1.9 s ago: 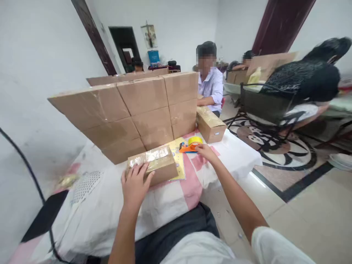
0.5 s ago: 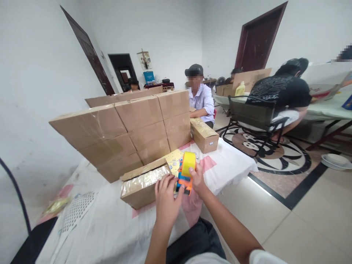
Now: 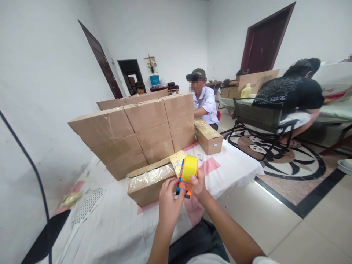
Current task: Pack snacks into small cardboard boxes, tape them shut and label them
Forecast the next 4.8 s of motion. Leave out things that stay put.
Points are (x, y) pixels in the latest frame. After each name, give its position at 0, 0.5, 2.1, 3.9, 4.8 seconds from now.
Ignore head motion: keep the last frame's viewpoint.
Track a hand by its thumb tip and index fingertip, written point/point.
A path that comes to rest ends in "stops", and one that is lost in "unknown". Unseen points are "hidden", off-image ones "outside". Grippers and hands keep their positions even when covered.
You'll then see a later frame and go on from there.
orange tape dispenser with yellow roll: (188, 176) (184, 175) (188, 175) (189, 188) (191, 161)
strip of clear tape: hidden (178, 187) (186, 201) (197, 221) (182, 204)
left hand: (183, 186)/(183, 183) (181, 187)/(184, 191) (186, 196)/(185, 204) (197, 217)/(202, 226) (180, 202)/(181, 200)
right hand: (189, 173)/(181, 173) (187, 170)/(185, 178) (188, 171)/(187, 170) (191, 173)/(186, 180) (189, 159)/(189, 157)

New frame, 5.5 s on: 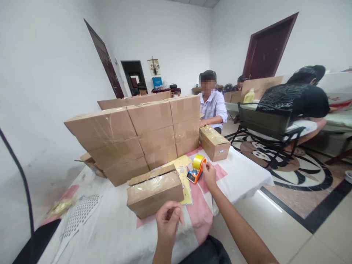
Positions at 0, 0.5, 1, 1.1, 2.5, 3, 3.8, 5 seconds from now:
strip of clear tape: (184, 216) (191, 196) (190, 195) (189, 196) (178, 193) (164, 198) (165, 169) (164, 173)
left hand: (177, 206)/(180, 207) (187, 203)/(188, 191) (188, 206)/(191, 196) (188, 206)/(192, 198) (166, 201)/(167, 190) (162, 205)/(147, 185) (169, 189)/(163, 174) (170, 188)/(170, 178)
right hand: (201, 163)/(204, 170) (188, 203)/(185, 201) (189, 196)/(188, 189) (188, 199)/(187, 191) unknown

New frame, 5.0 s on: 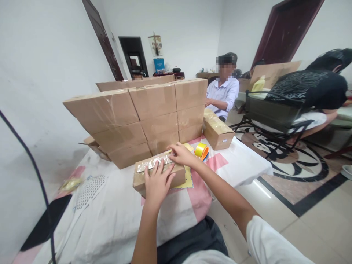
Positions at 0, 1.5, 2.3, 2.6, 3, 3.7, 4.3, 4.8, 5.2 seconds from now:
small taped cardboard box: (159, 173) (159, 173) (158, 175) (158, 174) (158, 175) (157, 175) (150, 178) (134, 183) (134, 183)
left hand: (173, 173)/(173, 164) (173, 173)/(178, 167) (177, 173)/(181, 165) (178, 174)/(182, 166) (177, 175)/(183, 170) (176, 183)/(181, 179) (175, 186)/(174, 177) (133, 199)/(139, 194) (134, 199)/(139, 196)
right hand: (171, 156)/(166, 150) (171, 157)/(169, 154) (171, 157)/(171, 154) (170, 161)/(170, 155) (170, 155)/(170, 154) (175, 189)/(179, 156) (176, 200)/(176, 174) (184, 166)/(181, 164) (184, 173)/(181, 174)

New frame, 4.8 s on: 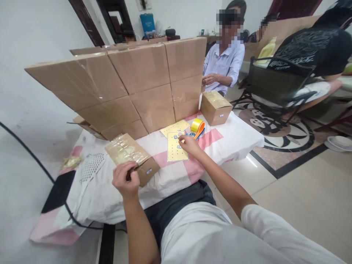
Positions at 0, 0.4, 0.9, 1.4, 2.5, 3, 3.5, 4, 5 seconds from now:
small taped cardboard box: (132, 158) (132, 158) (132, 160) (132, 155) (132, 150) stops
small label sticker: hidden hidden hidden (179, 146) (170, 140) (166, 143) (159, 151) stops
left hand: (132, 171)/(137, 167) (133, 171)/(138, 168) (134, 170)/(140, 167) (148, 157)/(155, 156) (150, 151)/(153, 148) stops
right hand: (181, 142)/(177, 140) (180, 149)/(178, 149) (181, 146)/(177, 145) (180, 147)/(177, 148) (170, 142)/(171, 136) (165, 144)/(166, 144) (157, 151)/(159, 153) (156, 150)/(162, 151) (156, 151)/(156, 154)

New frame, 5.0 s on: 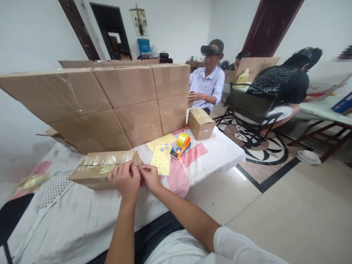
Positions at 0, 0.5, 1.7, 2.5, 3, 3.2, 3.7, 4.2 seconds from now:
small taped cardboard box: (106, 169) (104, 169) (103, 173) (178, 162) (225, 152) (218, 149) (210, 140) (205, 130)
left hand: (131, 166)/(134, 164) (130, 167)/(134, 164) (124, 180)/(128, 176) (112, 188)/(111, 185) (116, 185)/(117, 182) stops
right hand: (136, 168)/(137, 170) (136, 168)/(136, 171) (126, 198)/(137, 156) (198, 183)/(217, 149) (224, 168)/(257, 157) (212, 165)/(241, 156) (207, 153)/(233, 145) (202, 142)/(223, 135)

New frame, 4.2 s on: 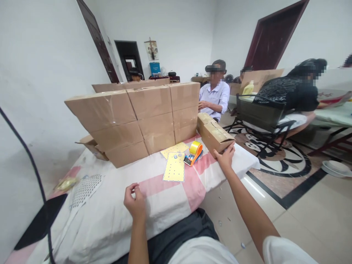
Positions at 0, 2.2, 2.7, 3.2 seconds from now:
open empty cardboard box: (93, 147) (81, 146) (60, 186) (119, 201)
left hand: (136, 187)/(138, 185) (65, 148)/(64, 143) (36, 192)/(35, 193) (83, 200)/(80, 200)
right hand: (214, 150)/(235, 142) (211, 168)/(214, 164) (197, 172)/(198, 165) (164, 194)/(158, 159)

